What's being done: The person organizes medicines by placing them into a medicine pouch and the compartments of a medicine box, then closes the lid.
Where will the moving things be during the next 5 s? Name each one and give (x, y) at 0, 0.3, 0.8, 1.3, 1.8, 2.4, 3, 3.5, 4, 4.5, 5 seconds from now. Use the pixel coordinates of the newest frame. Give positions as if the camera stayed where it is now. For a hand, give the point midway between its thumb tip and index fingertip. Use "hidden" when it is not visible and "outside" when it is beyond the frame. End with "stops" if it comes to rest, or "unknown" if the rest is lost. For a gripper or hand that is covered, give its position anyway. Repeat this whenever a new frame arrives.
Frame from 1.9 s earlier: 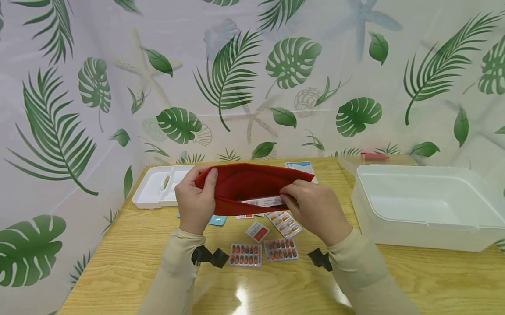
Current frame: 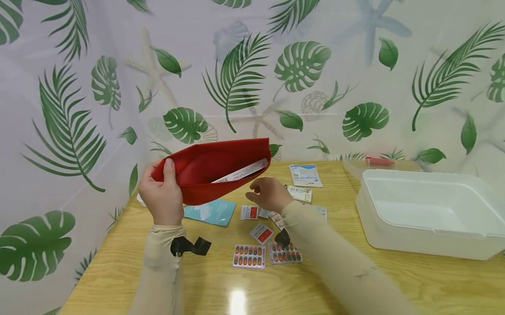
red medicine pouch: (213, 170) (211, 169) (211, 172) (213, 174) (214, 173) (217, 176) (235, 185) (250, 195) (254, 197) (252, 199) (255, 193)
teal sachet: (208, 212) (208, 212) (211, 217) (213, 218) (212, 215) (236, 216) (308, 157) (332, 145) (312, 157) (283, 180) (272, 207)
long white and pink medicine box: (241, 172) (240, 172) (241, 175) (243, 177) (243, 177) (246, 181) (260, 198) (270, 212) stops
left hand: (186, 158) (183, 158) (184, 161) (186, 161) (186, 160) (187, 162) (207, 163) (225, 169) (230, 171) stops
right hand: (257, 189) (244, 197) (239, 209) (240, 210) (240, 207) (256, 183) (320, 161) (340, 159) (334, 167) (319, 183) (297, 194)

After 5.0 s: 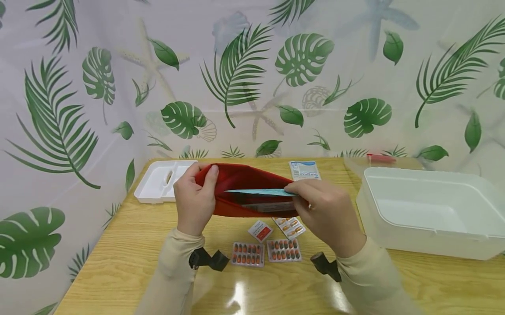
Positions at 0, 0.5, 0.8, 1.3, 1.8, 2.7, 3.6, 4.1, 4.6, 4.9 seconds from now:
red medicine pouch: (252, 188) (252, 188) (251, 188) (255, 190) (257, 191) (261, 193) (240, 186) (237, 184) stops
teal sachet: (262, 196) (261, 200) (261, 199) (257, 204) (257, 204) (256, 203) (247, 197) (242, 193) stops
long white and pink medicine box: (271, 207) hidden hidden hidden hidden (267, 213) (267, 200) (262, 195) (257, 193) (257, 193)
left hand: (229, 166) (227, 165) (227, 165) (233, 167) (235, 168) (241, 171) (218, 162) (212, 160) stops
right hand: (295, 190) (293, 192) (292, 192) (280, 200) (281, 199) (280, 198) (297, 179) (327, 161) (320, 169) (322, 173)

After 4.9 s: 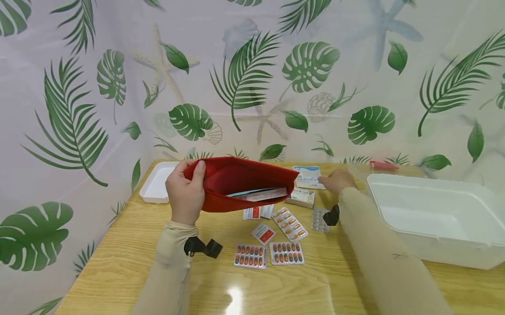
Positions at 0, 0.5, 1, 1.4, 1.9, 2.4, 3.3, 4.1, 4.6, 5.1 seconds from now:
teal sachet: (245, 192) (244, 192) (244, 192) (244, 192) (244, 192) (245, 193) (249, 195) stops
white and blue surgical dressing packet: (309, 177) (307, 176) (317, 179) (319, 180) (319, 180) (318, 174) (321, 136) (334, 132) (303, 149) (281, 165)
left hand: (216, 161) (215, 160) (214, 161) (214, 161) (214, 161) (215, 160) (220, 162) (226, 164) stops
right hand: (325, 178) (319, 181) (330, 182) (330, 186) (329, 187) (336, 175) (333, 152) (342, 150) (319, 164) (304, 174)

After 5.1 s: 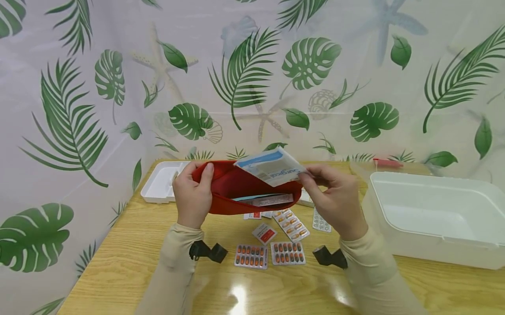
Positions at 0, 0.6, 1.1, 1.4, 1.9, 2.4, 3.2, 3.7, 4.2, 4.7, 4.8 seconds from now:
red medicine pouch: (247, 187) (250, 185) (252, 186) (253, 186) (255, 188) (253, 187) (241, 184) (233, 182) (235, 183) stops
teal sachet: (252, 197) (252, 199) (252, 200) (253, 201) (253, 203) (251, 200) (245, 197) (240, 192) stops
white and blue surgical dressing packet: (271, 167) (260, 190) (254, 194) (253, 196) (252, 197) (257, 194) (252, 191) stops
long white and pink medicine box: (269, 199) (270, 202) hidden hidden hidden (268, 204) (266, 198) (261, 192) stops
left hand: (224, 164) (227, 165) (229, 165) (230, 166) (235, 167) (231, 165) (217, 161) (209, 158) (211, 159) stops
right hand: (303, 174) (288, 186) (281, 192) (282, 194) (280, 195) (285, 191) (293, 182) (325, 165) (318, 185) (310, 194) (311, 192)

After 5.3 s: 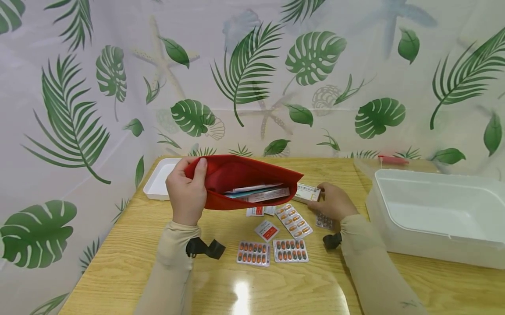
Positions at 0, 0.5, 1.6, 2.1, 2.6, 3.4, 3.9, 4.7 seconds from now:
teal sachet: (245, 194) (245, 194) (246, 194) (249, 197) (252, 200) (238, 203) (238, 202) (228, 197)
white and blue surgical dressing packet: (252, 188) (253, 188) (253, 189) (256, 192) (255, 196) (237, 199) hidden hidden
white and blue medicine box: (306, 193) (308, 187) (327, 151) (312, 159) (269, 184) (262, 194) (262, 194) (250, 185)
long white and pink medicine box: (266, 194) (266, 194) (267, 196) (270, 199) (272, 204) (266, 207) (264, 206) (261, 197)
left hand: (217, 158) (217, 158) (218, 158) (222, 160) (228, 161) (227, 161) (228, 162) (212, 157)
right hand: (315, 193) (316, 183) (338, 153) (332, 166) (296, 186) (285, 193) (279, 195) (301, 190)

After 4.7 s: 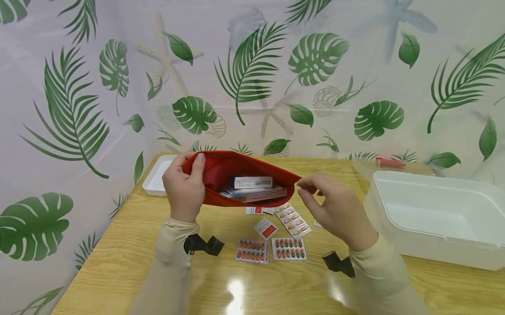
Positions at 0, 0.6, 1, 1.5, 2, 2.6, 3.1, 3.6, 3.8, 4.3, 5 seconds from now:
red medicine pouch: (239, 179) (235, 177) (236, 178) (237, 179) (237, 179) (239, 179) (244, 182) (253, 185) (256, 189) (263, 193) (270, 198)
teal sachet: (230, 194) (226, 191) (227, 192) (229, 192) (229, 192) (230, 193) (234, 196) (243, 201) (245, 203) (250, 206) (256, 210)
white and blue medicine box: (253, 183) (248, 180) (249, 181) (249, 182) (250, 182) (252, 183) (255, 185) (265, 192) (266, 194) (272, 199) (273, 206)
blister pack of orange and dark capsules: (289, 249) (289, 249) (288, 249) (288, 253) (289, 254) (292, 251) (293, 231) (284, 207) (283, 200) (280, 190) hidden
long white and pink medicine box: (263, 195) (258, 192) (259, 192) (259, 193) (260, 193) (262, 194) (264, 198) (264, 207) (270, 210) (278, 214) (278, 221)
left hand: (215, 154) (212, 153) (212, 153) (214, 154) (215, 154) (217, 154) (221, 156) (234, 160) (238, 161) (245, 163) (255, 168)
right hand: (302, 189) (294, 216) (291, 235) (291, 244) (297, 246) (297, 237) (297, 224) (295, 207) (294, 200) (291, 191) (286, 193)

